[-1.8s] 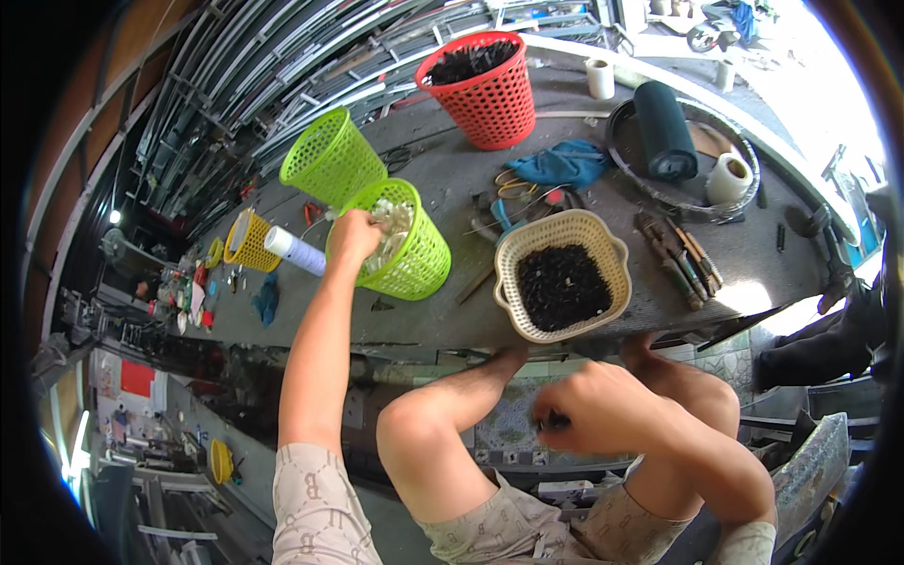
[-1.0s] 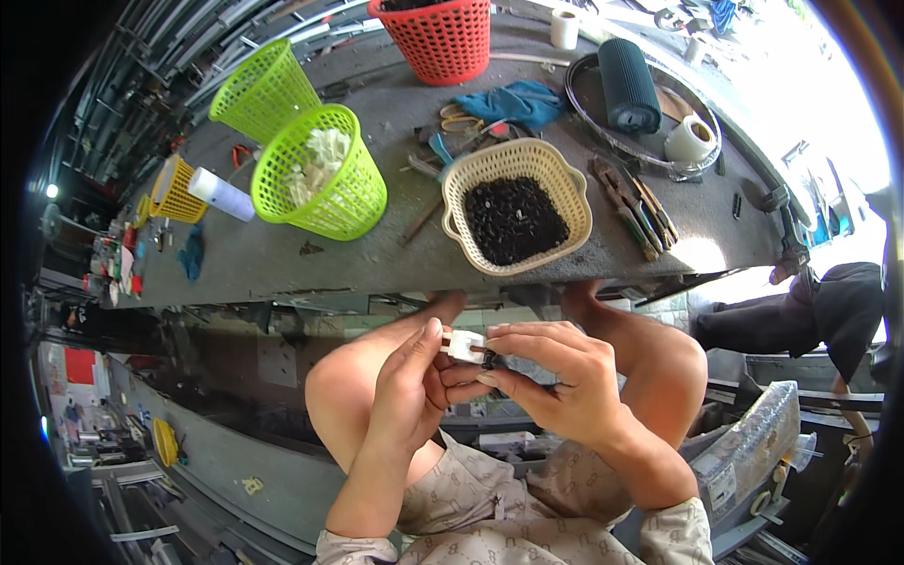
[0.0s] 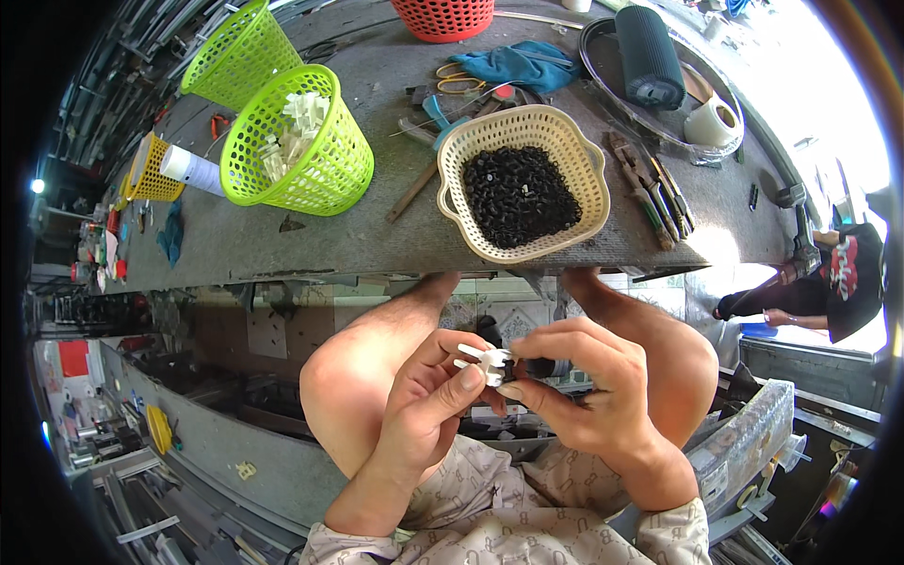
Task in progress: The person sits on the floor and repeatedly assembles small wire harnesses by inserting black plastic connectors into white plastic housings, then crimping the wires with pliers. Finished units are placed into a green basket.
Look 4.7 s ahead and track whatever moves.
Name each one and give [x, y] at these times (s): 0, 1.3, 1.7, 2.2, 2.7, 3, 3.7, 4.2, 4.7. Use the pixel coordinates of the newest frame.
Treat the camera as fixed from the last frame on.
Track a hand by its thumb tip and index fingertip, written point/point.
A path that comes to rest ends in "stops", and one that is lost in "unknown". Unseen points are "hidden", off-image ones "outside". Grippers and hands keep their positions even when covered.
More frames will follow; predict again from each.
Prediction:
white plastic housing: [489, 364] [484, 358] [493, 369] [503, 378] [494, 374] [496, 373] [499, 371] [502, 360] [258, 119]
left hand: [469, 369]/[486, 347] [459, 362]/[476, 341] [472, 372]/[484, 355] [483, 374]/[498, 355] [459, 360]/[501, 348] [455, 362]/[495, 344] [475, 366]/[494, 331] [478, 348]/[498, 325] [272, 116]/[251, 119]
right hand: [516, 385]/[520, 352] [509, 382]/[521, 368] [507, 394]/[525, 371] [512, 401]/[517, 354] [503, 410]/[500, 349] [512, 395]/[498, 350] [504, 383]/[506, 353] [510, 388]/[497, 334] [536, 353]/[547, 308]

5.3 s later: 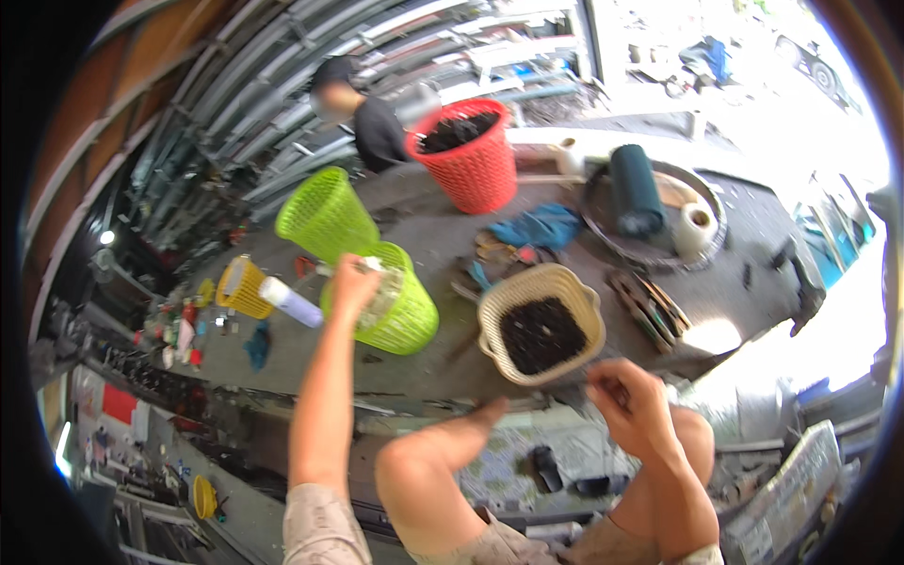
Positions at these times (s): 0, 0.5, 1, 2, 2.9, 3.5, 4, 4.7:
white plastic housing: hidden [421, 388] [470, 416] [452, 413] [431, 415] [437, 415] [468, 426] [475, 430]
small black plastic connector: hidden hidden hidden [458, 371] [436, 370] [440, 373] [480, 385] [490, 389]
left hand: [375, 270]/[362, 261] [400, 367]/[416, 357] [469, 378]/[482, 391] [441, 378]/[452, 370] [421, 373]/[432, 367] [422, 377]/[437, 366] [464, 388]/[478, 375] [472, 396]/[479, 380]
right hand: [592, 390]/[595, 374] [534, 329]/[528, 319] [526, 324]/[522, 315] [480, 295]/[478, 284] [470, 302]/[473, 301] [481, 360]/[481, 348] [514, 387]/[511, 378] [517, 389]/[512, 382]

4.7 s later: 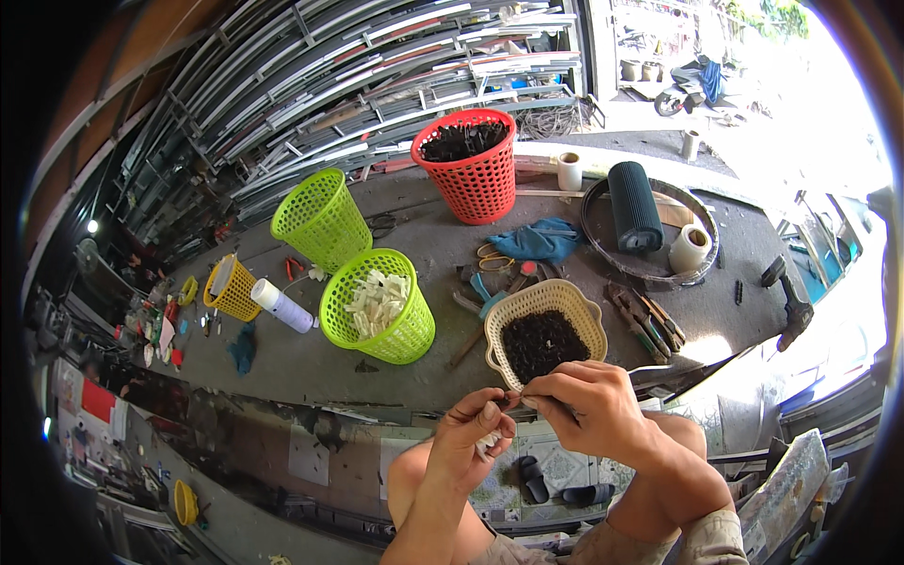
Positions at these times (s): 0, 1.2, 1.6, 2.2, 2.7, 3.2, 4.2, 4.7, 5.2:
white plastic housing: [489, 442] [496, 459] [477, 455] [432, 448] [428, 442] [455, 443] [476, 468] [470, 474] [488, 441]
green-handled pliers: [637, 321] [637, 321] [637, 321] [629, 312] [655, 337] [657, 383] [533, 460] [524, 466] [539, 429]
thin metal wire: [621, 371] [588, 337] [575, 308] [504, 324] [498, 317] [518, 323] [540, 328] [524, 319] [537, 313]
small black plastic connector: [503, 401] [490, 431] hidden hidden hidden hidden hidden hidden hidden
left hand: [485, 408]/[492, 392] [457, 434]/[516, 391] [428, 427]/[483, 379] [375, 413]/[427, 367] [373, 403]/[425, 359] [407, 405]/[460, 362] [458, 444]/[503, 386] [453, 458]/[488, 401] [484, 408]/[508, 365]
right hand: [535, 400]/[532, 394] [531, 437]/[516, 412] [544, 408]/[546, 367] [625, 345]/[648, 316] [634, 335]/[635, 345] [638, 422]/[626, 409] [533, 511]/[566, 491] [534, 519]/[555, 498] [532, 475]/[564, 456]

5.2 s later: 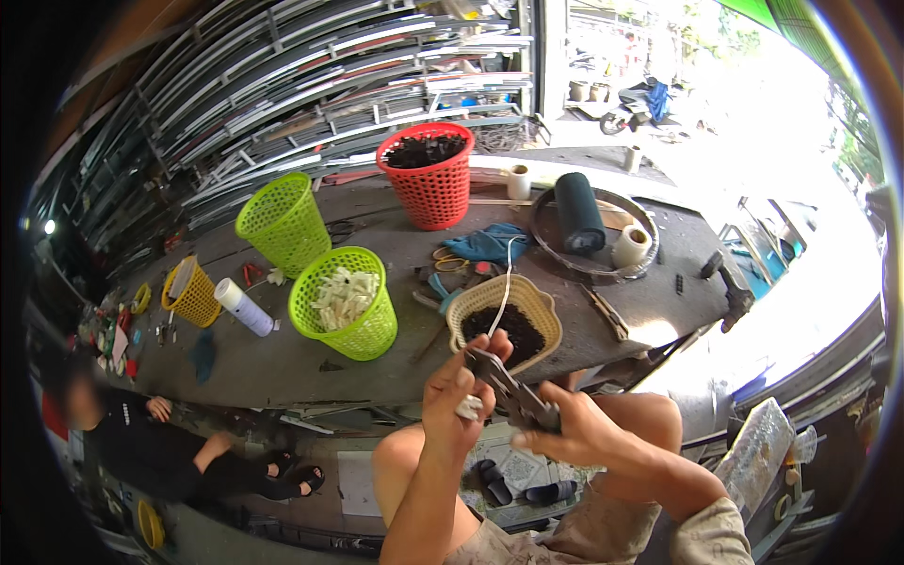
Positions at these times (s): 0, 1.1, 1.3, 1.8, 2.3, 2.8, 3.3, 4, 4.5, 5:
white plastic housing: [469, 408] [454, 379] hidden hidden hidden [434, 385] [477, 432] [498, 422] [493, 396] [495, 388]
green-handled pliers: [514, 394] [489, 375] [494, 379] [498, 387] [490, 378] [593, 310] [585, 320] stops
thin metal wire: [506, 287] [491, 326] [497, 327] [498, 328] [495, 328] [487, 335] stops
left hand: [464, 376]/[480, 338] [456, 324]/[454, 353] [460, 325]/[457, 344] [454, 333]/[462, 355] [429, 336]/[448, 359] [406, 347]/[425, 372] [465, 386]/[489, 390] [477, 385]/[507, 386] [475, 391]/[474, 382] [484, 393]/[481, 379]
right hand: [512, 439]/[537, 423] [482, 418]/[501, 430] [483, 420]/[502, 433] [482, 424]/[496, 429] [487, 414]/[508, 427] [574, 327]/[594, 340] [542, 358]/[545, 343] [516, 393]/[514, 372] [511, 407]/[509, 383] [514, 399]/[508, 376]

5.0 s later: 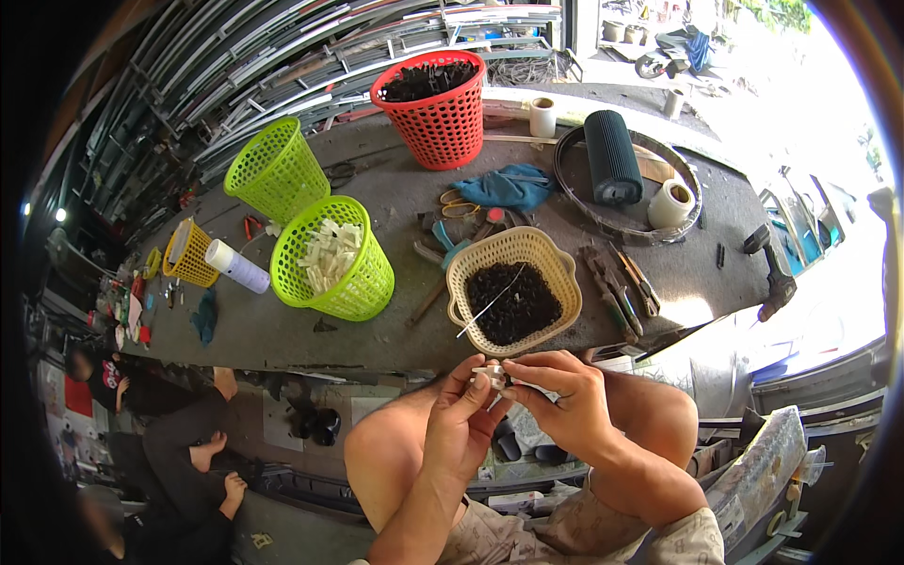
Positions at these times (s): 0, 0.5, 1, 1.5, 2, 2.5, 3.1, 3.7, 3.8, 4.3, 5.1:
white plastic housing: [492, 376] [493, 377] [495, 377] [492, 377] [496, 377] [499, 386] [514, 392] [486, 379] [484, 380] [462, 372] hidden
small black plastic connector: hidden [507, 379] [511, 377] [507, 380] [510, 379] [511, 390] hidden hidden hidden [467, 367] hidden
left hand: [479, 380]/[478, 360] [478, 382]/[476, 362] [478, 382]/[478, 362] [478, 384]/[473, 363] [481, 383]/[483, 365] [481, 388]/[494, 375] [488, 386]/[510, 380] [444, 371]/[476, 365] [445, 371]/[478, 366] [436, 358]/[450, 356] [332, 257]/[332, 249]
right hand: [513, 391]/[507, 364] [511, 391]/[507, 363] [513, 390]/[510, 362] [511, 391]/[517, 376] [513, 391]/[523, 379] [510, 404]/[523, 387] [513, 403]/[511, 371] [502, 430]/[513, 377] [500, 432]/[519, 390] [515, 402]/[541, 363] [551, 327]/[552, 307]

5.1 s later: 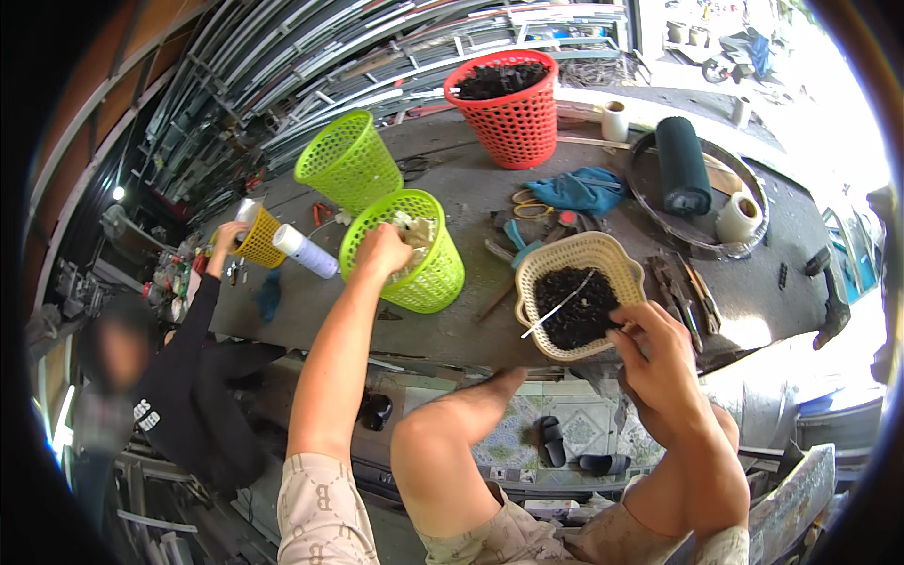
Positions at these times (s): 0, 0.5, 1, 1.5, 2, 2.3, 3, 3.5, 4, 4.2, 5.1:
white plastic housing: hidden [371, 217] [398, 254] [439, 308] [499, 385] [503, 394] [501, 404] [403, 411] [380, 397] [393, 395] [471, 400]
green-handled pliers: [674, 297] [674, 297] [674, 297] [674, 297] [674, 297] [674, 297] [674, 297] [684, 293] [693, 290] [713, 301] [535, 408]
thin metal wire: [559, 305] [596, 274] [639, 235] [635, 256] [612, 354] [593, 365] [674, 319] [500, 281] [441, 267] [446, 279] [566, 275]
small black plastic connector: hidden hidden hidden hidden [535, 351] [540, 359] [502, 377] [386, 396] [387, 370] [388, 361] hidden
left hand: [402, 248]/[402, 241] [365, 215]/[374, 203] [565, 310]/[557, 302] [564, 318]/[561, 304] [509, 339]/[536, 335] [522, 353]/[546, 345] [468, 375]/[541, 335] [338, 416]/[413, 339] [336, 374]/[396, 310] [350, 367]/[420, 303] [443, 385]/[510, 314]
right hand: [614, 336]/[617, 315] [554, 308]/[544, 299] [651, 265]/[652, 259] [648, 280]/[647, 270] [604, 356]/[607, 350] [594, 370]/[599, 366] [567, 391]/[556, 373] [644, 311]/[652, 292] [697, 315]/[701, 315] [712, 313]/[704, 331] [547, 455]/[563, 448]

